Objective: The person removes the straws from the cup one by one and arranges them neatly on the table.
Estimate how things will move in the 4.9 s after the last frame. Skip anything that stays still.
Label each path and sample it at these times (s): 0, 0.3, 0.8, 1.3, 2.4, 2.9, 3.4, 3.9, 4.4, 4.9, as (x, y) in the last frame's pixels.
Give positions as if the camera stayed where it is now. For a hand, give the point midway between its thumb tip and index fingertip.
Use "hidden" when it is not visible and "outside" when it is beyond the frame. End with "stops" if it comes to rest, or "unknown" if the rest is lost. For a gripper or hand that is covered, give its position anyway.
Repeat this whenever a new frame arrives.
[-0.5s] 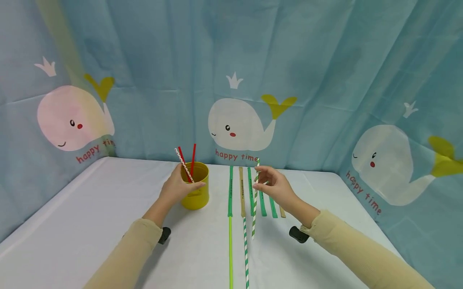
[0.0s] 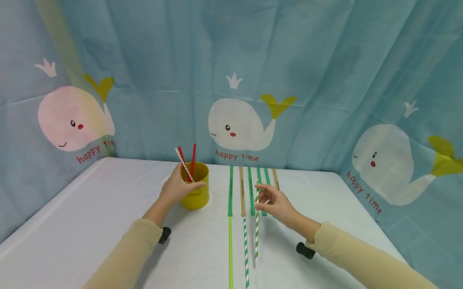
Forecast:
green and white striped straw: (257, 223) (258, 235) (260, 252) stops
white straw with red dots: (185, 167) (185, 167) (185, 167) (185, 167) (185, 167) (185, 167) (185, 167) (190, 164) (205, 160) (205, 168)
red straw: (185, 165) (185, 165) (185, 165) (185, 165) (185, 165) (185, 165) (185, 165) (190, 162) (203, 159) (204, 168)
red straw: (192, 165) (192, 165) (192, 165) (192, 165) (192, 165) (192, 165) (192, 165) (192, 165) (201, 159) (201, 165)
right hand: (251, 198) (251, 209) (248, 229) (251, 233) (249, 236) (222, 184) (193, 163) (186, 167) (193, 163) (196, 165)

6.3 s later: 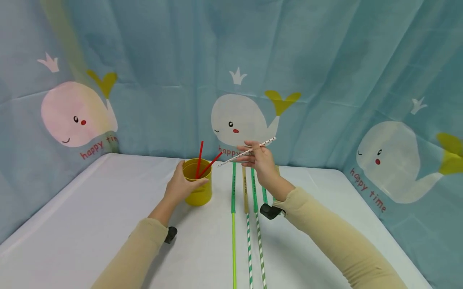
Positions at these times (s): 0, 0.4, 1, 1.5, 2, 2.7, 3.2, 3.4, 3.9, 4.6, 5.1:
white straw with red dots: (247, 152) (261, 162) (276, 180) (279, 200) (280, 212) (279, 235) (277, 246) (278, 248) (277, 253) stops
right hand: (243, 142) (256, 152) (269, 167) (268, 185) (270, 198) (266, 223) (263, 236) (263, 238) (264, 241) (263, 228) (246, 182)

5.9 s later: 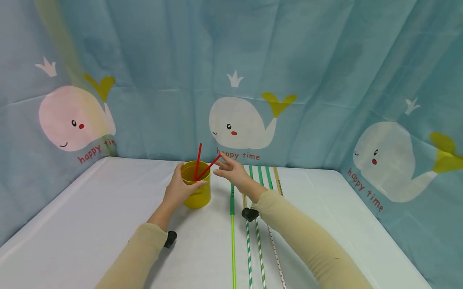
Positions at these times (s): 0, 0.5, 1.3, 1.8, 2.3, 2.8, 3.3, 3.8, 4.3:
red straw: (207, 169) (206, 172) (214, 170) (229, 164) (252, 164) (273, 191) (280, 213) (288, 236) (292, 257)
right hand: (212, 161) (207, 160) (221, 157) (241, 150) (263, 145) (275, 162) (272, 186) (274, 208) (274, 228)

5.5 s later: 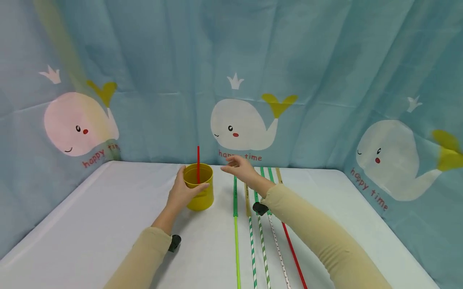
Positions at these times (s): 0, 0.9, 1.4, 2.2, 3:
red straw: (198, 168) (205, 165) (223, 156) (283, 192) (303, 246)
right hand: (218, 165) (193, 161) (217, 146) (277, 170) (287, 223)

